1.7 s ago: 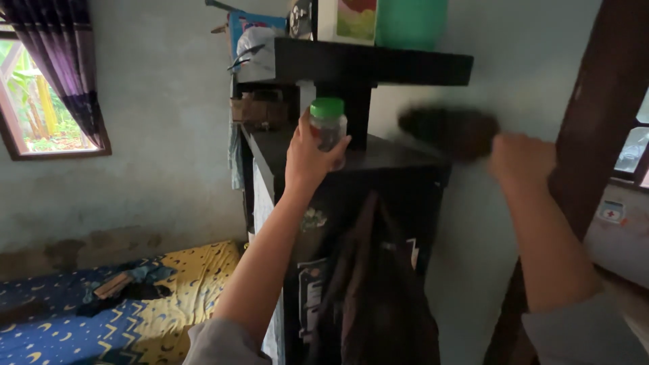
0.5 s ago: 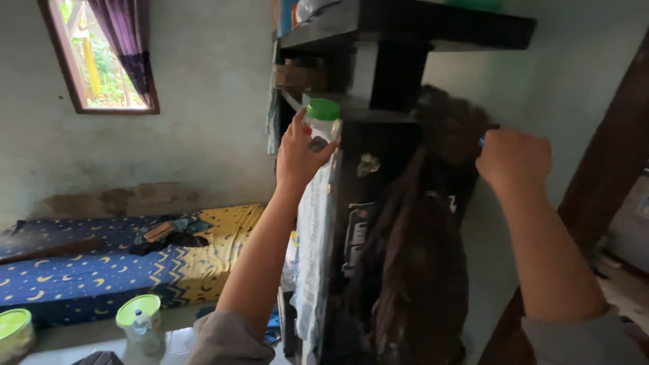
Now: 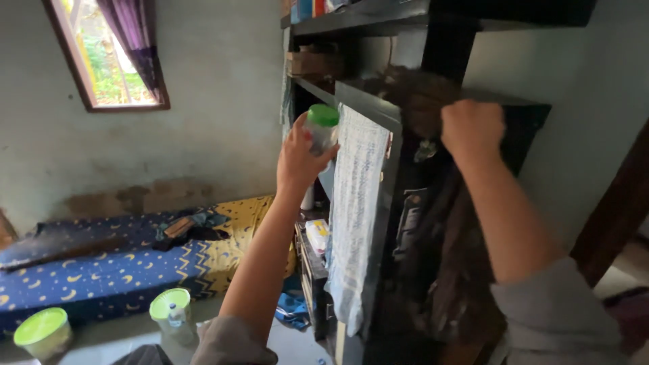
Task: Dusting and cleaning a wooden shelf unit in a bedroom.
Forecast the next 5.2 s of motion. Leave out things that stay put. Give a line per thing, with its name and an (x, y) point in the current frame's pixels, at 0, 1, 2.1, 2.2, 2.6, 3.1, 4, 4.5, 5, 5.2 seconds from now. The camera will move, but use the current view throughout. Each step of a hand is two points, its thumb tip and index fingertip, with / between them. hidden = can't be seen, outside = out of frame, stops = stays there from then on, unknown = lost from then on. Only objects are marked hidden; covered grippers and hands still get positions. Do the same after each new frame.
small clear jar with green lid: (321, 130) (259, 174) (238, 270) (240, 277) (243, 268) (260, 248) (248, 228) (248, 220) (249, 217) (251, 215)
brown feather duster with blue handle: (418, 99) (376, 187) (298, 222) (282, 234) (279, 260) (278, 215) (289, 240) (276, 236) (284, 229) (272, 229)
left hand: (339, 148)/(304, 112) (276, 187)/(245, 155) (265, 286)/(244, 251) (263, 294)/(246, 258) (263, 288)/(252, 257) (276, 272)/(267, 244) (264, 257)/(256, 242) (267, 251)/(262, 236) stops
right hand: (460, 128)/(466, 136) (417, 210)/(420, 210) (328, 296)/(338, 285) (317, 304)/(327, 289) (310, 304)/(315, 290) (302, 259)/(307, 251) (305, 265)/(312, 263) (291, 260)/(297, 256) (297, 255)/(303, 253) (288, 253)/(294, 249)

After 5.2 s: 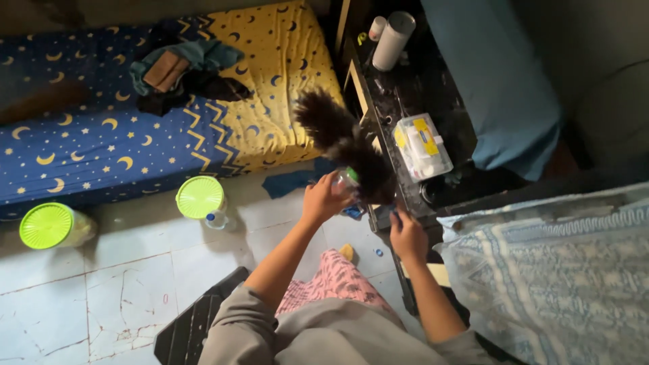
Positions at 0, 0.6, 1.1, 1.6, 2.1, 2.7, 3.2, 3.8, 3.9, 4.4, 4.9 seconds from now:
small clear jar with green lid: (344, 181) (354, 117) (359, 95) (363, 72) (373, 60) (386, 60) (388, 48) stops
brown feather duster with blue handle: (352, 152) (351, 147) (361, 148) (362, 127) (342, 108) (341, 111) (344, 105) (356, 83) (363, 77) (401, 79) (498, 84)
left hand: (354, 201)/(339, 170) (360, 152)/(345, 124) (358, 139)/(355, 113) (358, 113)/(359, 96) (369, 105)/(368, 86) (377, 107)/(380, 86) (368, 101)/(370, 86) (375, 99)/(380, 87) (380, 96)/(386, 85) (416, 109)/(427, 94) (502, 125)/(532, 121)
right hand: (391, 213)/(397, 200) (384, 178)/(388, 170) (383, 171)/(388, 159) (385, 134)/(387, 130) (379, 111)/(386, 106) (382, 116)/(385, 119) (383, 119)/(385, 132) (403, 115)/(402, 132) (412, 112)/(410, 127) (462, 132)/(452, 149) (579, 180)/(560, 199)

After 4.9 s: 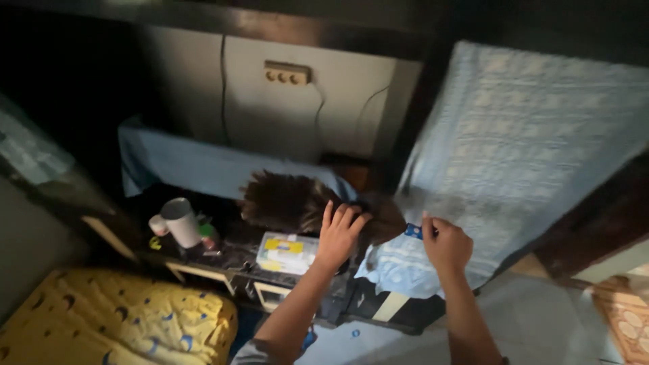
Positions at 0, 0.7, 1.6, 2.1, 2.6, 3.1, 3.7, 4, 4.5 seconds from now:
brown feather duster with blue handle: (322, 210) (472, 59) outside outside outside outside outside outside outside
left hand: (357, 229)/(368, 213) (492, 111)/(527, 92) (578, 57)/outside outside (369, 1)/outside (424, 11)/outside (420, 8)/(421, 6) (414, 14)/(416, 12) (424, 7)/(423, 6)
right hand: (424, 214)/(429, 228) (608, 190)/(625, 169) outside outside outside outside outside outside outside

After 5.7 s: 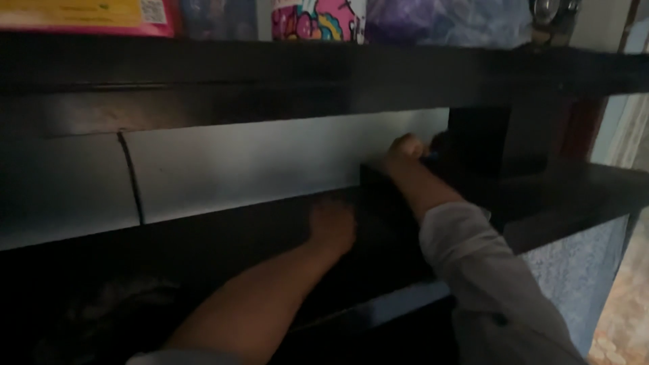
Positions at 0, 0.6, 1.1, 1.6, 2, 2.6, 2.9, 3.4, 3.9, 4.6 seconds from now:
brown feather duster with blue handle: (444, 152) (386, 146) (388, 157) (347, 166) (301, 192) (137, 303) outside outside outside (241, 258)
dark crumpled rag: (122, 304) (122, 304) (122, 304) (122, 304) (153, 325) outside hidden hidden hidden outside
left hand: (346, 225)/(340, 213) (321, 237)/(307, 206) (276, 210)/(264, 200) (251, 243)/(222, 233) (180, 272)/(128, 233) outside unknown
right hand: (410, 174)/(411, 170) (379, 178)/(380, 174) (415, 186)/(414, 190) (353, 194)/(354, 195) (340, 221)/(351, 217) (295, 282)/(268, 267) (336, 320)/(298, 302) outside (472, 333)/(444, 310) (342, 243)/(321, 232)

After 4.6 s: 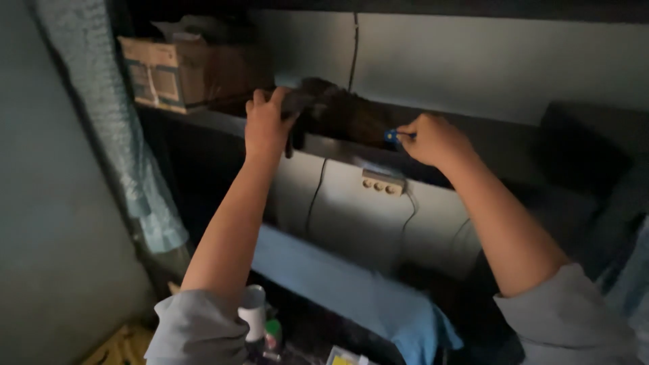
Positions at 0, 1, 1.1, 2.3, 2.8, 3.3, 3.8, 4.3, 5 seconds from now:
brown feather duster with blue handle: (343, 114) (577, 138) (582, 140) (642, 256) outside (463, 328) (400, 282) (349, 256) (307, 212)
dark crumpled rag: (296, 109) (352, 129) stops
left hand: (292, 119)/(288, 89) (480, 145)/(475, 116) (505, 157)/(490, 140) (639, 322)/outside outside (464, 355)/(481, 349) (387, 312)/(402, 307) (325, 281)/(336, 278) (209, 203)/(213, 193)
right hand: (402, 141)/(399, 132) (627, 185)/(643, 191) outside outside outside outside (518, 355)/(526, 343) (443, 312)/(454, 306) (377, 269)/(386, 261)

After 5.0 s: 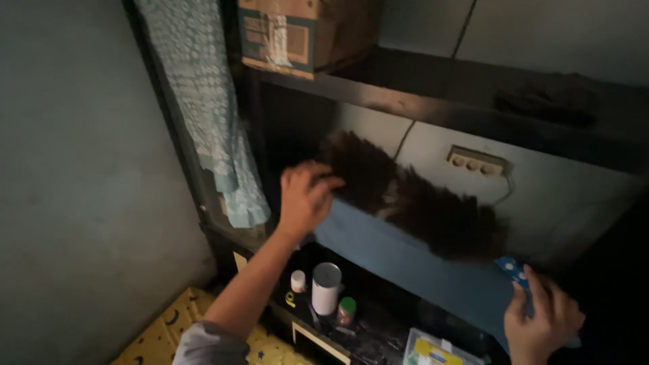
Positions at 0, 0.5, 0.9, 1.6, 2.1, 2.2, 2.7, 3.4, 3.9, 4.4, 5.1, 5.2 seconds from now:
brown feather duster with blue handle: (416, 201) (464, 114) (456, 72) (444, 74) (428, 59) (421, 49) (377, 57) (322, 166) (250, 230) (228, 285) (255, 320) (257, 324)
open cardboard box of odds and ends: (304, 35) (316, 29) (317, 28) (293, 45) (286, 70) (284, 76) (266, 162) (227, 316) outside outside outside outside
left hand: (328, 192)/(339, 181) (326, 63)/(318, 23) (342, 11)/outside (327, 23)/outside (305, 62)/(283, 69) (300, 74)/(280, 85) (280, 206)/(260, 230) outside outside outside outside outside
right hand: (520, 281)/(529, 272) (541, 247)/(560, 242) (511, 173)/(522, 155) (479, 162)/(493, 147) (407, 150)/(409, 145) (402, 146)/(400, 141) (358, 169)/(359, 151) (292, 272)/(299, 232) (260, 345)/(264, 312) outside/(240, 343) outside outside

